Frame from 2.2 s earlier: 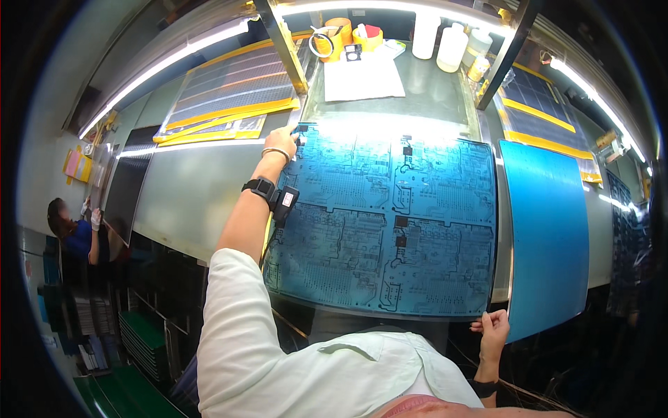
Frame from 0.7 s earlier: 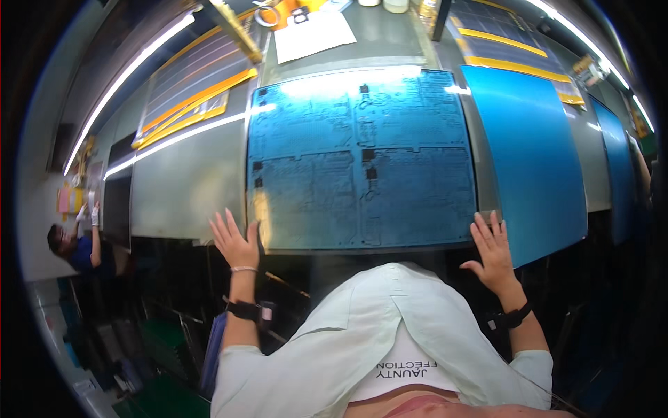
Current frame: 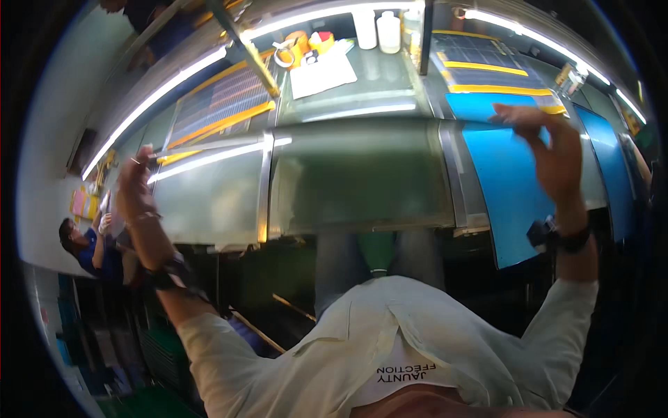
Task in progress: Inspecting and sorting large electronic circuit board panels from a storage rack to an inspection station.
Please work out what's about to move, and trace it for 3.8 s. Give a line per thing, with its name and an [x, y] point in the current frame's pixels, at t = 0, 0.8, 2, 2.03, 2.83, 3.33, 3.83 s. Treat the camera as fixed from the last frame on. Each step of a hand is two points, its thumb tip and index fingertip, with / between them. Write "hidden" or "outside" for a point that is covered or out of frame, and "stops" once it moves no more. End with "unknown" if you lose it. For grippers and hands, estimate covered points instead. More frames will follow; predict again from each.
plain blue board panel: [350, 131] [366, 174] [348, 175] stops
plain blue board panel: [511, 172] [511, 172] [510, 161] [506, 159] [506, 169] [509, 157] [509, 157]
transparent circuit pattern film: hidden hidden [513, 162] [509, 160] [556, 128] [445, 192] [347, 207]
left hand: [136, 163]/[144, 160] [322, 166]/[306, 137] [488, 161]/[493, 164] [485, 163]/[490, 166] [470, 158]/[475, 172] [356, 140]/[361, 149] [246, 159]/[249, 160]
right hand: [519, 125]/[514, 114] [457, 100]/[468, 96] [516, 250]/[532, 225] [505, 253]/[523, 227] [627, 206]/[625, 185] [543, 253]/[544, 232] [452, 263]/[454, 256]

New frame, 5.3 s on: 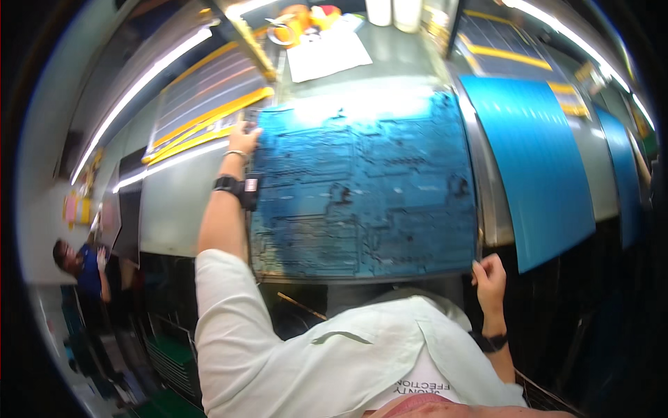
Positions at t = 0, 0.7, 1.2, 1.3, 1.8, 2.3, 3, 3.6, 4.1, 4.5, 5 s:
plain blue board panel: [360, 180] [360, 180] [360, 180] [360, 180] [360, 180] [360, 180] [357, 192] [353, 199] [355, 209] [536, 41] hidden
transparent circuit pattern film: [360, 188] [366, 184] [362, 184] [361, 184] [360, 181] [360, 181] [359, 188] [360, 195] [353, 206] [508, 35] hidden
left hand: [262, 131]/[254, 124] [265, 125]/[267, 113] [273, 123]/[267, 114] [275, 122]/[269, 109] [273, 127]/[265, 113] [280, 123]/[260, 111] [248, 265]/[257, 270] [261, 268]/[260, 278] [251, 269]/[255, 269] [176, 68]/[193, 54] [405, 142]/[422, 142]

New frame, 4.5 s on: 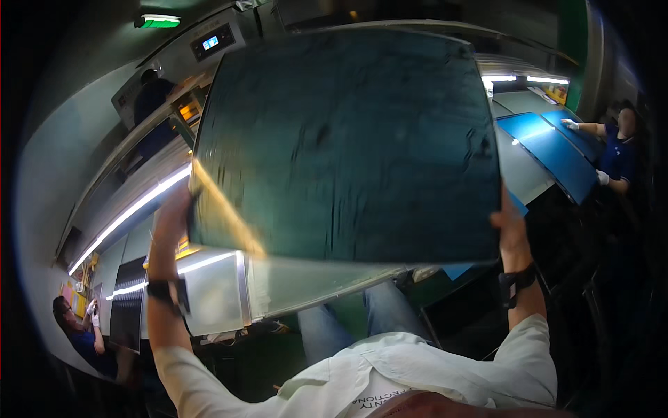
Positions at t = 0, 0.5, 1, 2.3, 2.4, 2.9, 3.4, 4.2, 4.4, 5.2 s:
plain blue board panel: [344, 141] [405, 19] hidden hidden hidden hidden hidden hidden hidden hidden
plain blue board panel: [514, 207] [514, 207] [514, 207] [448, 226] [445, 230] [540, 255] [566, 311] [540, 300] [542, 298] hidden
transparent circuit pattern film: [344, 141] [405, 19] hidden hidden hidden hidden hidden hidden hidden hidden
left hand: [186, 195]/[193, 187] [318, 225]/[333, 223] [398, 274]/[405, 279] [325, 274]/[331, 281] [323, 269]/[331, 279] [416, 219]/[411, 207] [369, 264]/[372, 239] [336, 292]/[340, 252] [334, 292]/[339, 252] unknown
right hand: [492, 216]/[488, 172] [426, 32]/[430, 22] [458, 189]/[460, 173] [479, 265]/[465, 268] [465, 265]/[455, 261] [578, 307]/[579, 299] [559, 349]/[556, 354] [496, 335]/[497, 337] [497, 332]/[498, 334] [474, 322]/[472, 326]

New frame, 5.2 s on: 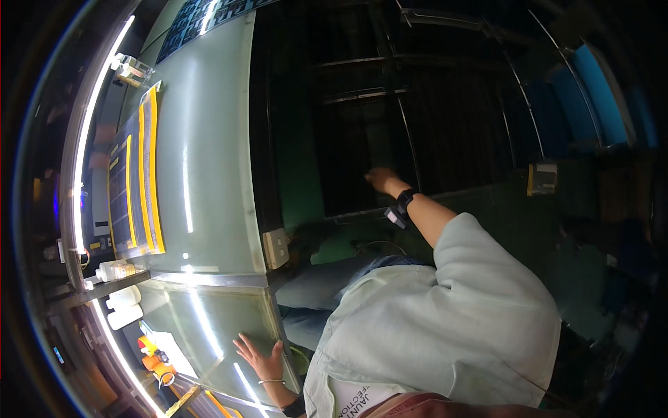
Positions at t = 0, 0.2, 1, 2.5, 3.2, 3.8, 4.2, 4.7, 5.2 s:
perforated blue circuit panel: hidden hidden hidden hidden [69, 201] [187, 151] [205, 164] stops
black patterned film: hidden hidden hidden hidden [69, 201] [187, 151] [205, 163] stops
right hand: [365, 177]/[369, 177] [362, 227]/[363, 225] [258, 258]/[259, 253] [246, 257]/[252, 252] [67, 208]/[73, 211] [248, 161]/[248, 151] [412, 130]/[410, 135] [500, 147]/[507, 145] [505, 135]/[506, 139]

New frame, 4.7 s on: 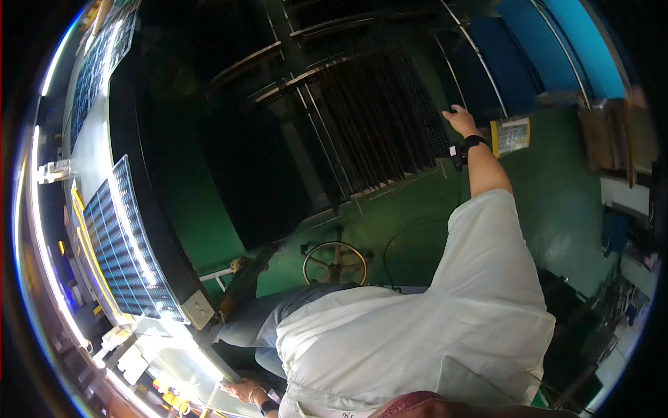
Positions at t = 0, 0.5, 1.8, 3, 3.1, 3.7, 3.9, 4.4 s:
perforated blue circuit panel: [430, 110] [431, 98] [102, 340] outside outside [206, 417] outside outside
left hand: [244, 382]/[220, 384] [245, 384]/[221, 385] [160, 374]/[150, 362] [268, 416]/[262, 408] [270, 415]/[264, 407] [278, 404]/[288, 392] [250, 415]/[254, 407] [172, 326]/[162, 322]
right hand: [444, 112]/[454, 106] [447, 96]/[450, 100] [108, 287]/[107, 266] [222, 382]/[222, 390] [225, 380]/[225, 388] [176, 342]/[161, 333] [197, 314]/[174, 304] [194, 310]/[180, 304]

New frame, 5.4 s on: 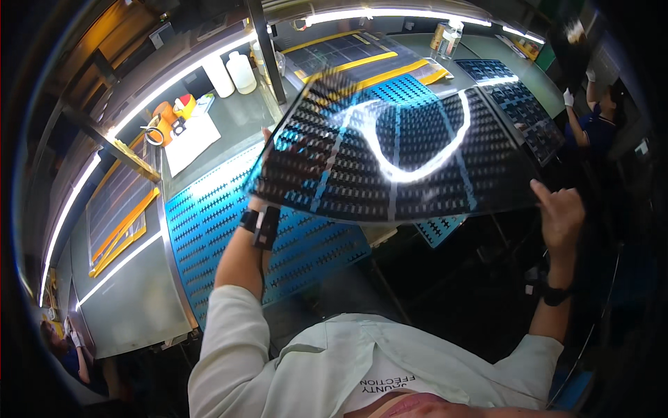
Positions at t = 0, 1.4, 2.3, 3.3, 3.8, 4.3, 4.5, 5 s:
black patterned film: [391, 157] [244, 231] [252, 233] stops
left hand: [272, 132]/[316, 136] [147, 216]/[150, 212] [175, 215]/[168, 204] [174, 214]/[176, 201] [182, 210]/[172, 201] [187, 210]/[171, 203] [186, 209]/[170, 203] [200, 277]/[180, 267]
right hand: [540, 195]/[537, 179] [370, 248]/[377, 251] [379, 251]/[385, 254] [378, 253]/[385, 255] [322, 167]/[314, 144] [308, 146]/[304, 127] [327, 177]/[321, 154] [387, 271]/[382, 250]

